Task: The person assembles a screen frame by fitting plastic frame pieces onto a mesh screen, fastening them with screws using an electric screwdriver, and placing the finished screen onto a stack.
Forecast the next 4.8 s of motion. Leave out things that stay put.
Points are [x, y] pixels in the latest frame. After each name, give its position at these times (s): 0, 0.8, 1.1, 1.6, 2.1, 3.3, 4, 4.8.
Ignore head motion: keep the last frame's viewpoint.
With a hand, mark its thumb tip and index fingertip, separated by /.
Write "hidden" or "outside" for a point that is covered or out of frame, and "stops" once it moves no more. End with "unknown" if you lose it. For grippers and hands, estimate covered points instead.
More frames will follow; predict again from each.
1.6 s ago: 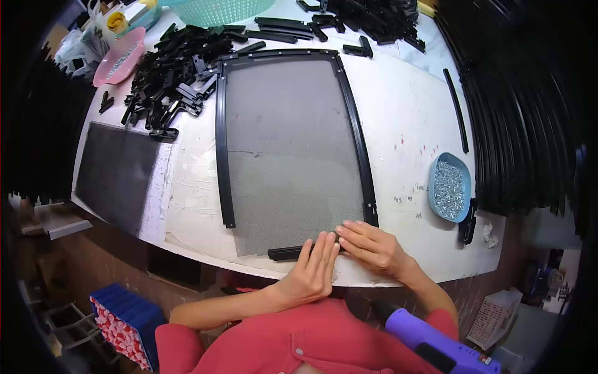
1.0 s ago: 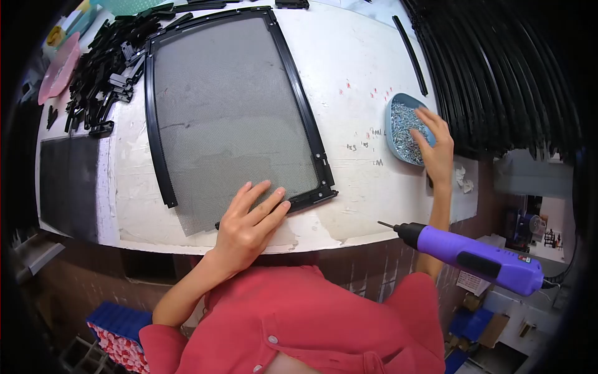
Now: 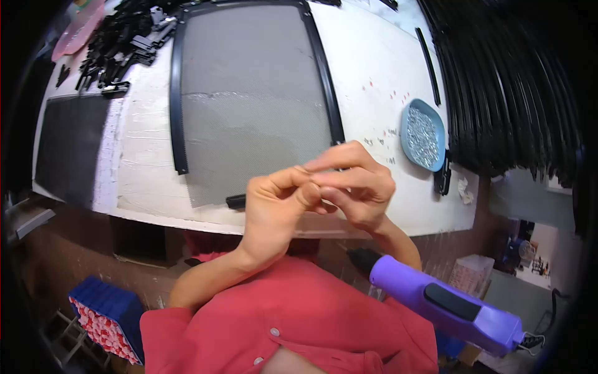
purple electric screwdriver: [439, 303] [407, 246] [401, 258] [398, 184] [396, 183] [432, 243] [384, 252] [298, 185]
small silver screw: hidden [320, 228] [321, 235] [310, 183] stops
left hand: [321, 185]/[328, 187] [304, 220]/[304, 223] [306, 227]/[305, 231] [301, 197]/[298, 175] [304, 198]/[297, 174] [264, 192]/[249, 135] [294, 235]/[256, 181] [276, 204]/[251, 138]
right hand: [319, 191]/[314, 179] [404, 300]/[421, 249] [383, 324]/[397, 277] [410, 191]/[385, 144] [366, 172]/[368, 146] [445, 304]/[460, 242] [382, 335]/[391, 272] [261, 208]/[265, 161]

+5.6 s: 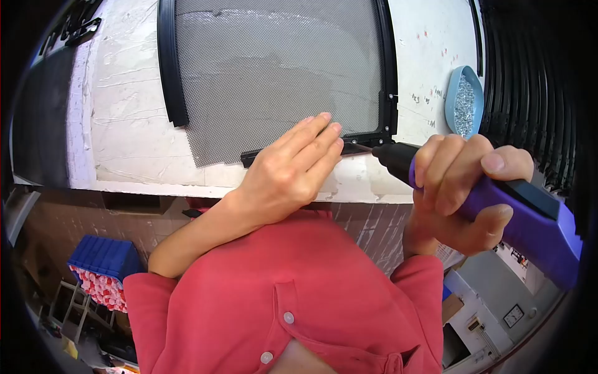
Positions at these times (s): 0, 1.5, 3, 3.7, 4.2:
black-framed mesh screen: [278, 39] outside [220, 44] [220, 45] [251, 46]
purple electric screwdriver: [481, 198] [496, 270] stops
black L-shaped plastic corner piece: [84, 33] [84, 33] [84, 33] hidden outside
left hand: [324, 155]/[331, 141] [148, 110]/[164, 49] unknown
right hand: [510, 231]/[493, 159] [505, 124]/[433, 41] [391, 14]/[389, 12] [379, 21]/[397, 11] [431, 33]/outside

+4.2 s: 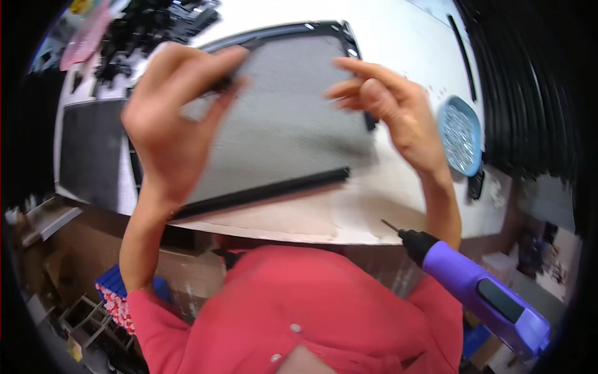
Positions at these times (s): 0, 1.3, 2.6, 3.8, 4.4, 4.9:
black L-shaped plastic corner piece: [224, 80] [408, 149] [383, 166] [368, 171] [366, 170] [372, 169]
left hand: [238, 81]/[239, 53] [315, 185]/[319, 163] unknown
right hand: [357, 89]/[339, 65] [426, 138]/[413, 122] [380, 185]/[407, 112] [376, 176]/[376, 163] [373, 178]/[366, 164] [449, 141]/[454, 123]

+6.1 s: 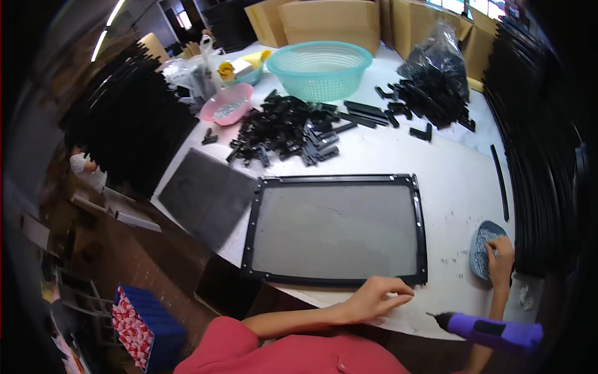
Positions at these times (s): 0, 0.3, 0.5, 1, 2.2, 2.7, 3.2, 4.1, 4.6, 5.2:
purple electric screwdriver: [488, 331] [488, 331] [488, 331] [462, 307] [463, 257] [455, 253] [520, 311] [483, 314] [455, 305] [465, 279]
small silver screw: hidden hidden hidden [402, 321] [417, 271] [415, 271] [410, 282] hidden hidden hidden
small silver screw: hidden hidden hidden hidden hidden hidden hidden hidden [393, 305] [406, 258]
left hand: [406, 298]/[410, 292] [427, 290]/[433, 289] [420, 289]/[424, 292] [401, 307]/[401, 310] [404, 283]/[408, 275] [403, 282]/[406, 275] [404, 292]/[404, 285] [414, 303]/[420, 286] [396, 289]/[405, 277] [410, 291]/[411, 260]
right hand: [490, 247]/[491, 245] [429, 295]/[429, 285] [426, 300]/[424, 289] [478, 320]/[476, 286] [458, 259]/[460, 236] [449, 251]/[451, 234] [527, 322]/[535, 310] [498, 328]/[503, 306] [446, 327]/[461, 297] [456, 300]/[469, 269]

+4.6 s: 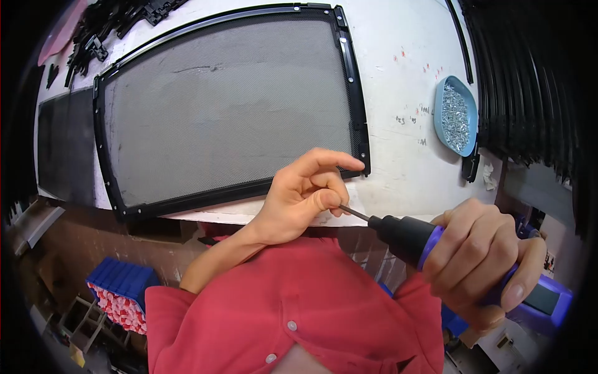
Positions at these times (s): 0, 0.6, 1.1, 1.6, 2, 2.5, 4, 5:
purple electric screwdriver: [472, 264] [495, 212] [481, 132] [493, 133] [492, 297] [506, 279] [416, 224] [363, 189]
small silver screw: [340, 206] [361, 166] [361, 124] [357, 125] hidden hidden [354, 124] [354, 124]
small silver screw: hidden hidden hidden hidden hidden hidden [280, 182] [279, 151]
left hand: [343, 195]/[352, 161] [366, 187]/[360, 131] [353, 177]/[348, 139] [352, 175]/[350, 137] [460, 115]/[462, 114] [480, 128]/[474, 126] [307, 188]/[307, 177] [314, 184]/[310, 171]
right hand: [464, 339]/[506, 298] [486, 276]/[523, 222] [475, 127]/[472, 88] [422, 112]/[434, 83] [473, 330]/[504, 324] [499, 300]/[521, 282] [405, 236]/[417, 189] [349, 214]/[380, 176]

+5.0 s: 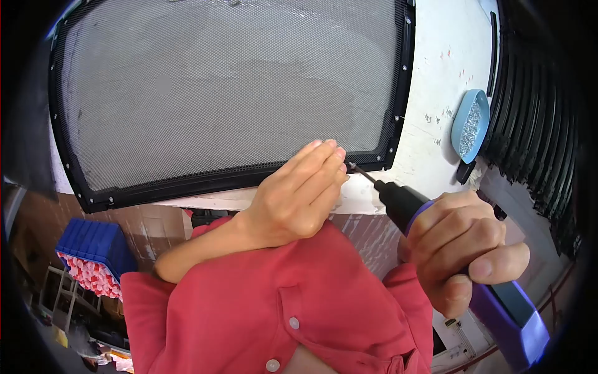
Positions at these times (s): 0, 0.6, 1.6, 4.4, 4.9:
purple electric screwdriver: [462, 266] hidden hidden hidden [475, 207]
left hand: [340, 176]/[340, 162] [81, 177]/[36, 168] unknown
right hand: [443, 284]/[482, 264] [492, 139]/[471, 78] unknown

